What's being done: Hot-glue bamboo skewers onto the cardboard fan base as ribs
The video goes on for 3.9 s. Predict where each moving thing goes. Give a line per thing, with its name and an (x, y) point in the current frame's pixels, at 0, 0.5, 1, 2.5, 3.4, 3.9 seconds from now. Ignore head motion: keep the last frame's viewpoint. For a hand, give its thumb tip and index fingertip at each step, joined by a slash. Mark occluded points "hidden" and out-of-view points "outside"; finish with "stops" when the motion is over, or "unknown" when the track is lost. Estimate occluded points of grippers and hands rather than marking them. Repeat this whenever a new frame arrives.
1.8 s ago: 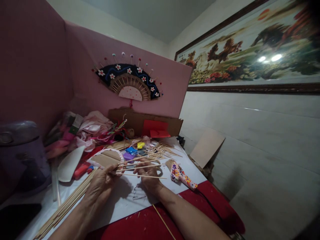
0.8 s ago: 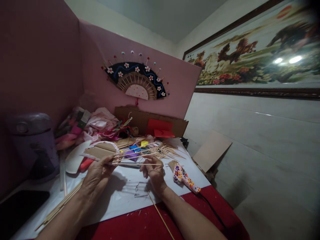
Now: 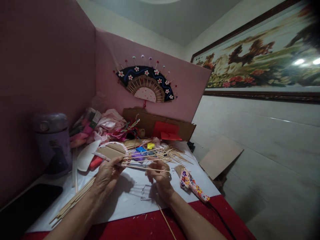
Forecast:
right hand: (147, 168)/(148, 161) (145, 170)/(146, 161) (145, 170)/(145, 162) (144, 168)/(136, 175) (138, 175)/(134, 180) (136, 179)/(133, 186)

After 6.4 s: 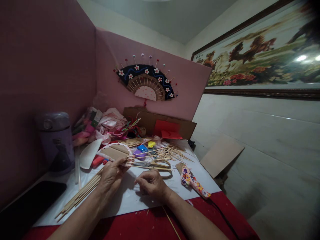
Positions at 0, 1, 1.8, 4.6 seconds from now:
cardboard fan base with skewer ribs: (116, 153) (116, 154) (116, 154) (123, 155)
right hand: (137, 180)/(135, 185) (137, 179)/(135, 186) (143, 167)/(141, 172) (137, 175)/(136, 175)

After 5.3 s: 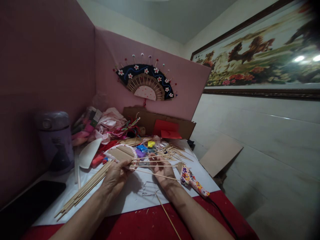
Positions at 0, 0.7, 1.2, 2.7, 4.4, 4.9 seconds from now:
left hand: (131, 161)/(128, 157) (132, 160)/(131, 160) (134, 161)/(133, 160) (131, 162)/(130, 159) (129, 159)/(127, 158) (127, 156)/(131, 154)
right hand: (158, 155)/(160, 158) (146, 166)/(147, 164) (143, 166)/(142, 163) (144, 165)/(143, 164) (147, 163)/(145, 158) (147, 162)/(146, 160)

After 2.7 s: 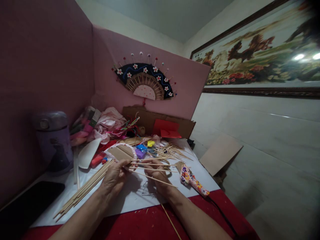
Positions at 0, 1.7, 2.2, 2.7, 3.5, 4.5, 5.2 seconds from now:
cardboard fan base with skewer ribs: (122, 153) (120, 152) (124, 155) (126, 155) (131, 157) (128, 156) (121, 153)
left hand: (130, 161)/(129, 159) (129, 159)/(126, 158) (127, 156)/(131, 153) (128, 154)/(129, 156) (135, 158)/(135, 162) (131, 156)/(134, 156) (129, 159)/(129, 155)
right hand: (144, 165)/(143, 163) (146, 163)/(145, 158) (147, 162)/(146, 160) (151, 158)/(146, 171) (138, 174)/(146, 183) (143, 166)/(143, 174) (145, 166)/(145, 169)

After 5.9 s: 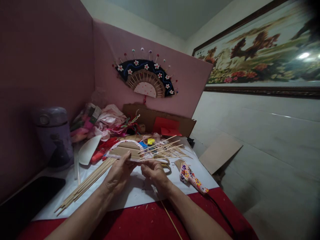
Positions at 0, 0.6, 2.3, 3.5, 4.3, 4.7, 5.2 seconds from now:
cardboard fan base with skewer ribs: (125, 151) (128, 152) (128, 154) (115, 147) (121, 149) (122, 150) (134, 154)
floral hot glue gun: (190, 176) (190, 176) (190, 176) (190, 176) (188, 176) (194, 166) (193, 163)
left hand: (132, 153)/(135, 152) (134, 155)/(139, 155) (138, 157)/(139, 158) (123, 149)/(124, 148) (126, 151)/(128, 149) (129, 152)/(131, 152) (137, 155)/(140, 159)
right hand: (142, 165)/(139, 165) (142, 161)/(141, 169) (140, 163)/(143, 176) (177, 151)/(177, 149) (189, 180)/(188, 175) (190, 168)/(191, 165) (188, 165)/(184, 173)

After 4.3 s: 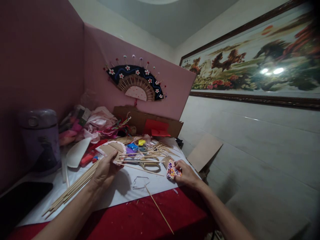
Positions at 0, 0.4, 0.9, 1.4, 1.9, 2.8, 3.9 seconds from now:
cardboard fan base with skewer ribs: (113, 150) (114, 151) (126, 155) (131, 158) stops
floral hot glue gun: (174, 171) (179, 162) (176, 156) (151, 168) (146, 170) (146, 170) (148, 168)
left hand: (118, 152)/(120, 150) (120, 153)/(123, 152) (129, 155)/(132, 159) (135, 158)/(138, 164) stops
right hand: (177, 176)/(176, 171) (177, 165)/(178, 163) (174, 161)/(171, 169) (153, 173)/(154, 188) (146, 176)/(156, 188) (147, 175)/(156, 185) (149, 173)/(153, 182)

